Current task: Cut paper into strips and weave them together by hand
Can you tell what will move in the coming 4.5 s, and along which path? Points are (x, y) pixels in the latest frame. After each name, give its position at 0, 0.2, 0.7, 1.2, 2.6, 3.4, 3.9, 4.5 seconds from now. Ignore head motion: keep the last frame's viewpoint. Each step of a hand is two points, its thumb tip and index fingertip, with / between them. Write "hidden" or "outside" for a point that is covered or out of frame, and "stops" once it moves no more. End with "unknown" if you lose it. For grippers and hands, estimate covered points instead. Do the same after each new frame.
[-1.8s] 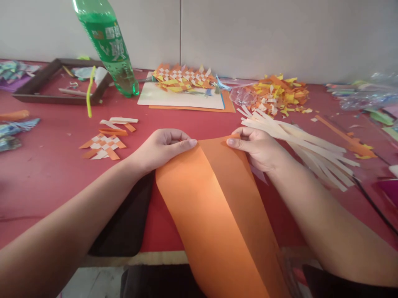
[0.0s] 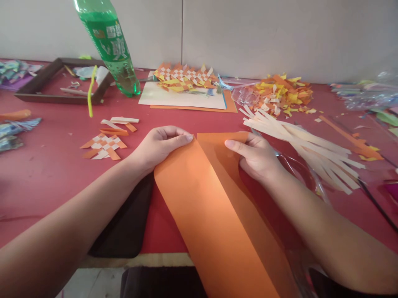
orange paper half-sheet: (249, 203) (258, 206) (231, 200) (238, 202) (238, 195) (231, 183) (230, 183) (231, 170)
orange paper half-sheet: (205, 215) (212, 210) (182, 199) (191, 201) (193, 198) (187, 186) (187, 186) (191, 174)
left hand: (194, 134)/(189, 140) (182, 118)/(182, 121) (188, 138)/(192, 127) (194, 142)/(194, 128) (187, 136)/(187, 121) (186, 133)/(186, 128) (186, 131)/(185, 126) (190, 139)/(193, 131)
right hand: (225, 142)/(227, 139) (229, 134)/(230, 128) (233, 132)/(232, 126) (234, 132)/(236, 131) (233, 133)/(236, 127) (241, 128)/(239, 124) (235, 132)/(235, 127) (243, 125)/(243, 121)

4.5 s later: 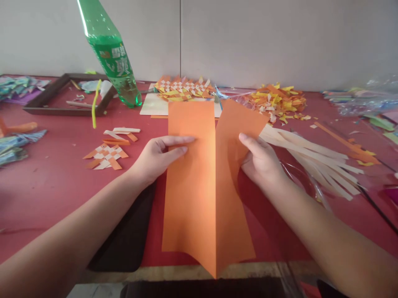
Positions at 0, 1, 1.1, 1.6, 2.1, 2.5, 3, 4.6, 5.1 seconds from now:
orange paper half-sheet: (230, 178) (227, 170) (226, 170) (225, 166) (227, 166) (227, 158) (225, 159) (229, 144) (226, 143)
orange paper half-sheet: (191, 182) (184, 176) (183, 176) (185, 174) (183, 173) (183, 166) (183, 165) (195, 151) (185, 145)
left hand: (190, 148)/(193, 140) (186, 142)/(184, 136) (186, 142)/(184, 136) (184, 140)/(182, 134) (189, 145)/(187, 140) (187, 142)/(185, 137) (186, 140)/(183, 134) (193, 153)/(188, 123) (186, 142)/(186, 135)
right hand: (240, 134)/(240, 130) (234, 139)/(234, 133) (234, 140)/(235, 133) (235, 139)/(237, 133) (238, 136)/(233, 131) (230, 142)/(230, 138) (233, 141)/(232, 136) (238, 135)/(237, 133) (232, 142)/(233, 138)

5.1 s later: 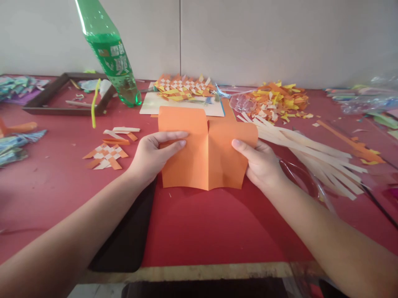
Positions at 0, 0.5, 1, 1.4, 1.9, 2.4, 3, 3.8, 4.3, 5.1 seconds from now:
orange paper half-sheet: (227, 142) (227, 141) (227, 137) (228, 139) (230, 132) (237, 131) (251, 121) (215, 160) (221, 166) (205, 169)
orange paper half-sheet: (185, 145) (186, 144) (189, 139) (188, 139) (184, 132) (186, 137) (184, 133) (180, 145) (177, 142) (177, 142)
left hand: (187, 142)/(186, 134) (186, 142)/(183, 129) (188, 144)/(187, 140) (187, 142)/(185, 138) (190, 147)/(186, 141) (194, 151)/(192, 148) (192, 147)/(189, 142) (195, 176)/(186, 157) (190, 171)/(187, 153) (210, 211)/(199, 193)
right hand: (233, 141)/(234, 137) (237, 138)/(236, 135) (237, 139)/(233, 133) (234, 140)/(233, 135) (233, 141)/(233, 132) (248, 135)/(246, 128) (263, 127)/(259, 122) (225, 156)/(224, 165) (232, 162)/(246, 171) (228, 204)/(214, 182)

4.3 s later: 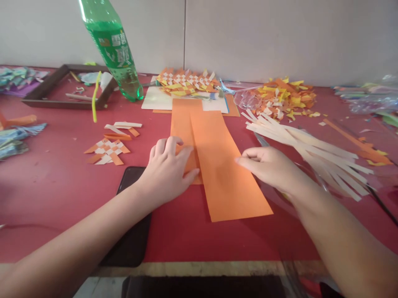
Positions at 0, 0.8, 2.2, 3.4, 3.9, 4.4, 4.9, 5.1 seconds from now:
orange paper half-sheet: (224, 164) (208, 167) stops
left hand: (192, 168)/(190, 150) (212, 209)/(201, 191) (202, 190)/(202, 184) (212, 226)/(214, 212) (211, 228)/(215, 215) (212, 230)/(213, 213) (212, 236)/(221, 207) (209, 236)/(220, 213)
right hand: (236, 160)/(249, 170) (231, 202)/(217, 181) (229, 205)/(207, 180) (227, 205)/(208, 180) (226, 201)/(211, 175) stops

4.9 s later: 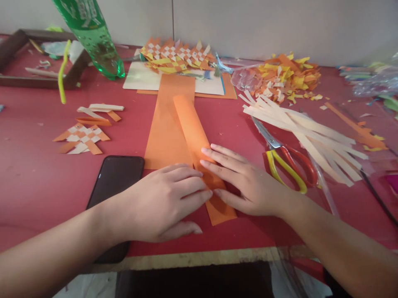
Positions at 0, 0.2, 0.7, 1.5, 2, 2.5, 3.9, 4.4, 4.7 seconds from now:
orange paper half-sheet: (199, 151) (199, 152) (199, 152) (201, 154) (200, 153) (203, 156) (217, 182) (218, 185) (219, 185)
left hand: (201, 228)/(212, 197) (198, 227)/(210, 203) (199, 237)/(210, 203) (200, 242)/(209, 204) (202, 250)/(209, 192) (200, 264)/(211, 200) (203, 282)/(220, 217) (210, 207)/(213, 206) (208, 200)/(209, 205)
right hand: (218, 189)/(202, 163) (219, 190)/(201, 163) (217, 192)/(202, 162) (217, 191)/(200, 162) (217, 191)/(201, 161) (231, 178)/(213, 166) (217, 163)/(205, 143) (212, 162)/(202, 145) (213, 162)/(202, 145)

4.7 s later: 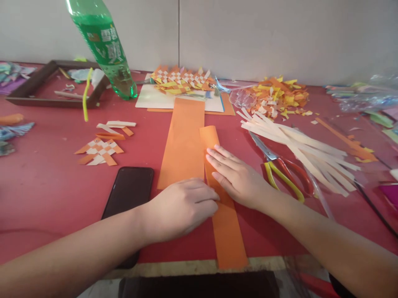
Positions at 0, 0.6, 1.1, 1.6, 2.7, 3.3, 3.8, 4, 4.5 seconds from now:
left hand: (212, 209)/(213, 214) (223, 193)/(213, 162) (223, 194)/(211, 157) (220, 188)/(212, 156) (218, 187)/(208, 159) (218, 187)/(213, 157) stops
right hand: (215, 173)/(205, 157) (218, 173)/(205, 157) (217, 173)/(204, 158) (218, 173)/(206, 156) (218, 172)/(207, 155) (228, 186)/(219, 174) (239, 193)/(226, 182) (235, 178)/(225, 167) (227, 143)/(218, 138)

